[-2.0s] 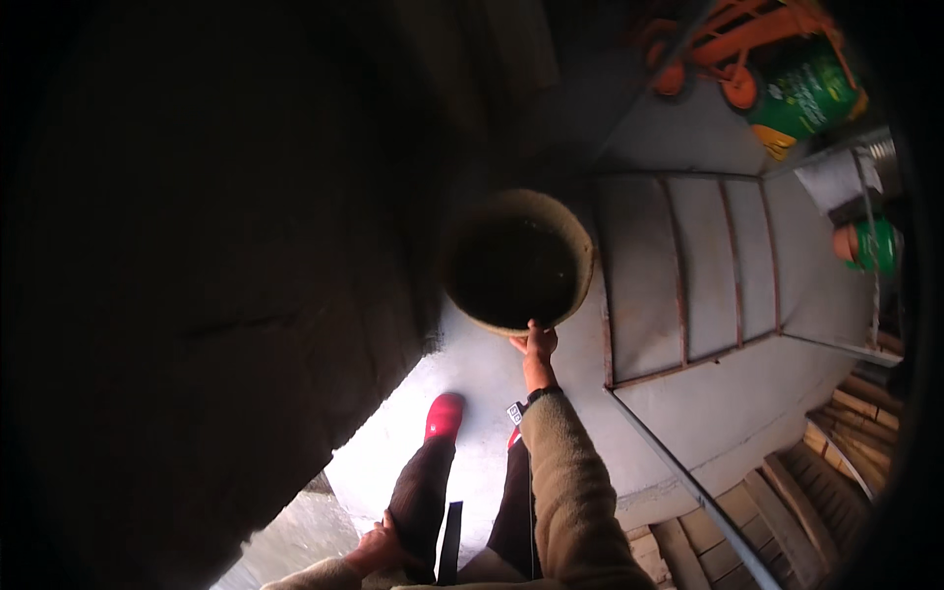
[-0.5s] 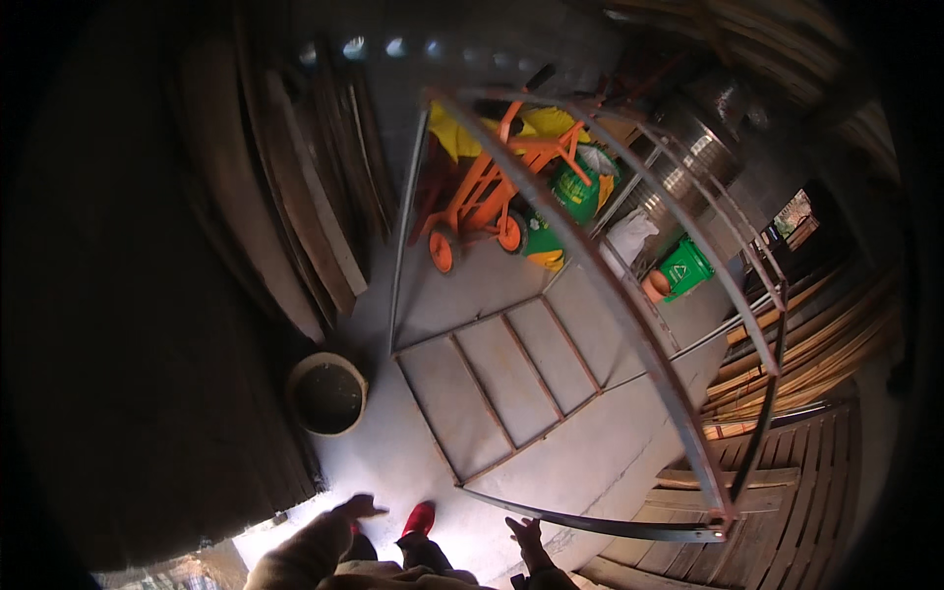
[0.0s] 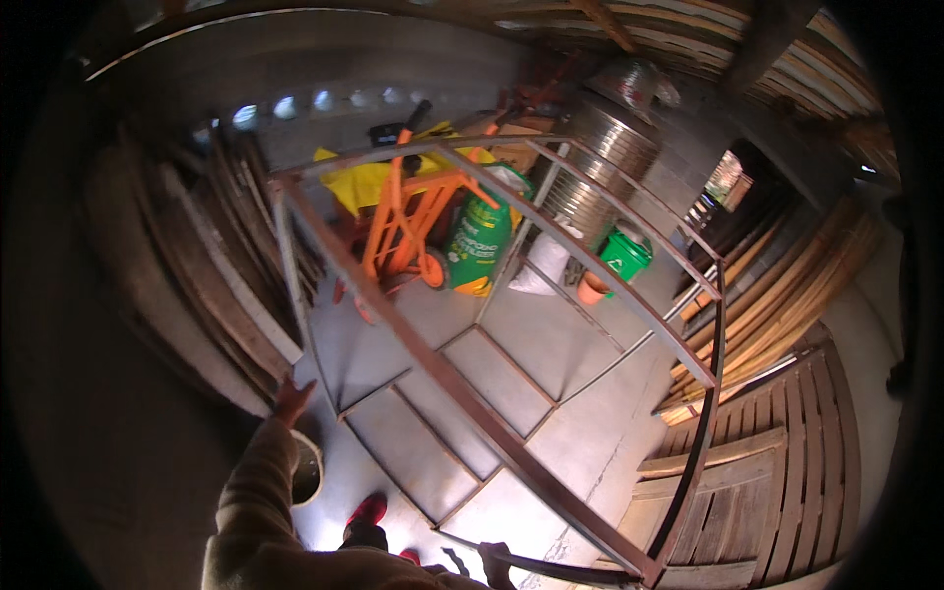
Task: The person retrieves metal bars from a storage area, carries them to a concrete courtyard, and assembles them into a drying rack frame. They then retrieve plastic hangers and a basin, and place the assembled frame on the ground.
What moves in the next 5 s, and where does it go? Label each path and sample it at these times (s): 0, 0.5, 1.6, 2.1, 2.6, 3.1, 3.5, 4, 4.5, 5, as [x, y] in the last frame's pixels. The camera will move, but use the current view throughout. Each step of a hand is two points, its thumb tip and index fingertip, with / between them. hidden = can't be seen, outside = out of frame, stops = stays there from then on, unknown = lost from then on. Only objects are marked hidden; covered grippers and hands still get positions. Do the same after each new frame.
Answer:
large metal rack frame: [513, 366] [516, 343] [559, 404] [504, 460] [513, 548] outside outside outside outside hidden
left hand: [314, 383]/[290, 373] [329, 318]/[325, 321] [383, 383]/[375, 386] [318, 428]/[309, 434] [311, 529]/[306, 530] [253, 579]/[250, 583] outside outside unknown
right hand: [476, 549]/[481, 554] [547, 546]/[550, 553] [683, 520]/[685, 528] outside outside outside unknown

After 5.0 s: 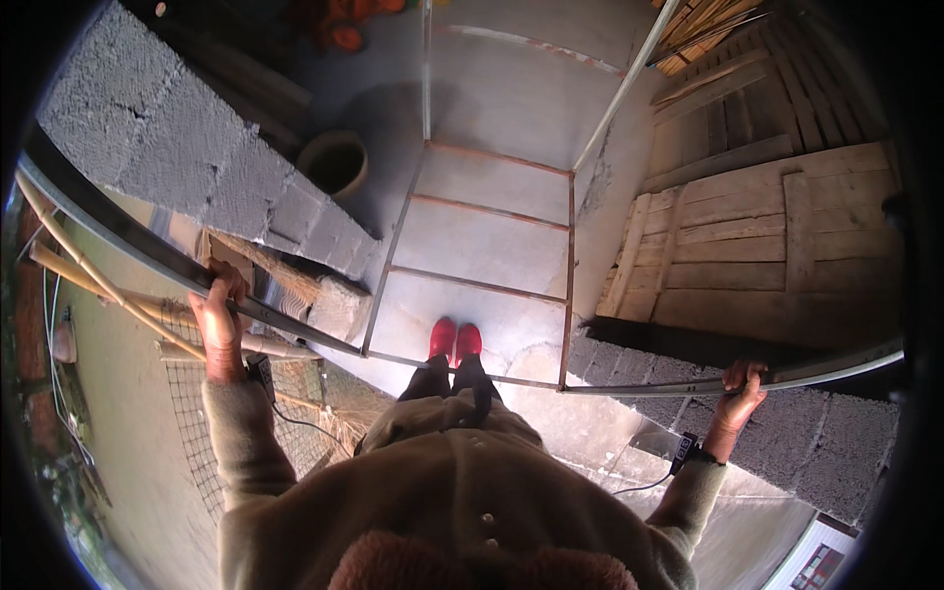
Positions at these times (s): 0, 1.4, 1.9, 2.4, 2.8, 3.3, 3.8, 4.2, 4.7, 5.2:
large metal rack frame: [499, 158] [442, 343] [394, 381] [385, 409] [382, 397] [412, 392] [426, 463] [546, 560] [569, 583] outside
left hand: [230, 275]/[223, 285] [216, 426]/[216, 437] [217, 457]/[217, 461] [225, 475]/[224, 479] [225, 469]/[226, 477] [217, 462]/[216, 471] [206, 459]/[209, 468] [280, 552]/[288, 557] [303, 574]/[309, 576] outside
right hand: [754, 368]/[751, 374] [738, 439]/[731, 447] [732, 464]/[725, 473] [729, 480]/[722, 484] [735, 468]/[727, 476] [750, 456]/[739, 472] [753, 455]/[739, 473] [761, 476]/[752, 481] [727, 517]/[724, 521] [710, 555]/[710, 556]

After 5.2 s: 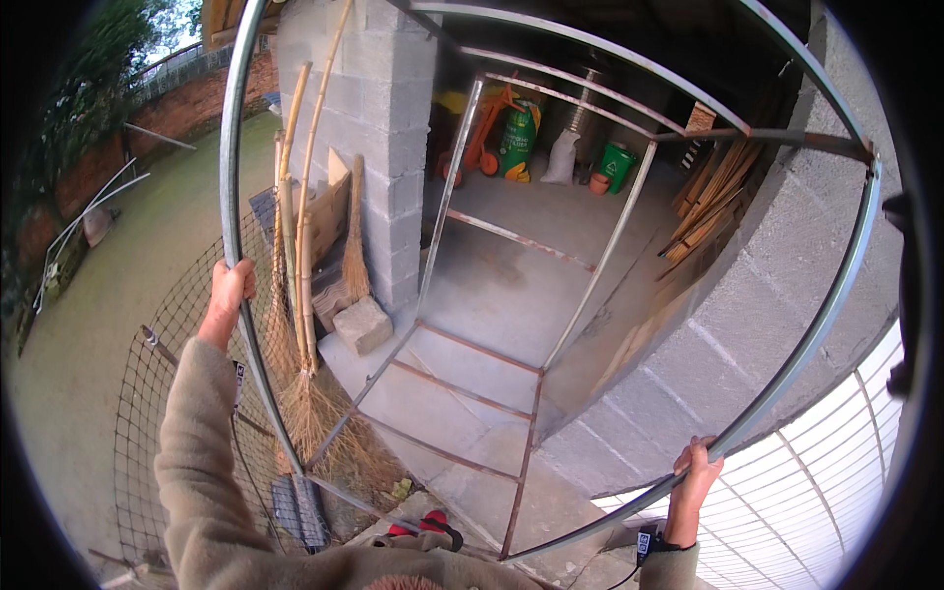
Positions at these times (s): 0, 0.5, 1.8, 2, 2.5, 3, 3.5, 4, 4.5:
large metal rack frame: [479, 347] [413, 411] outside outside hidden hidden hidden hidden hidden
left hand: [250, 262]/[245, 271] [199, 314]/[193, 326] [94, 519]/[96, 527] unknown
right hand: [697, 439]/[699, 450] [708, 507]/[707, 518] outside unknown

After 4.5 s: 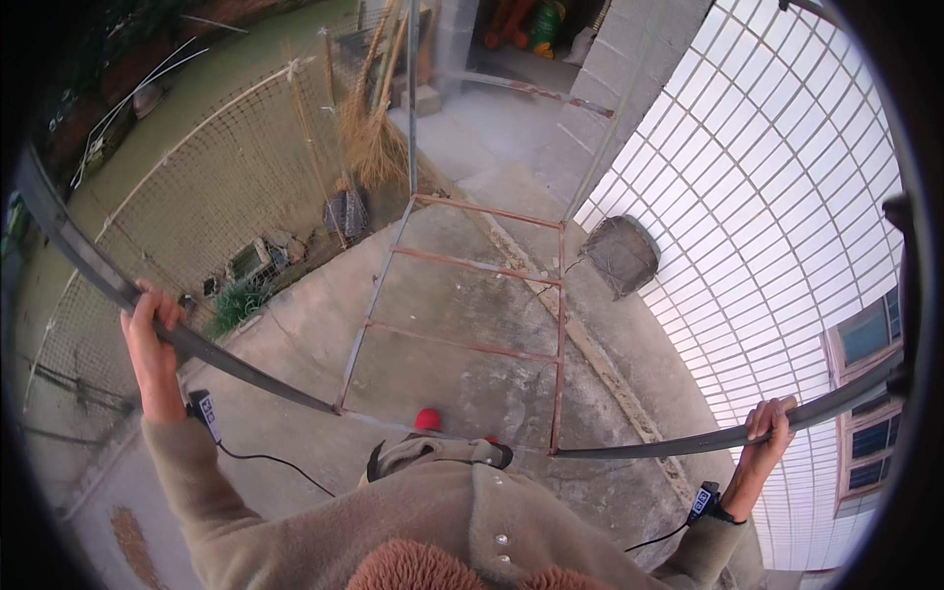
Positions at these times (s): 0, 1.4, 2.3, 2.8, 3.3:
large metal rack frame: [488, 211] outside hidden hidden hidden
right hand: [782, 402]/[778, 416] [679, 478]/[688, 481] outside unknown

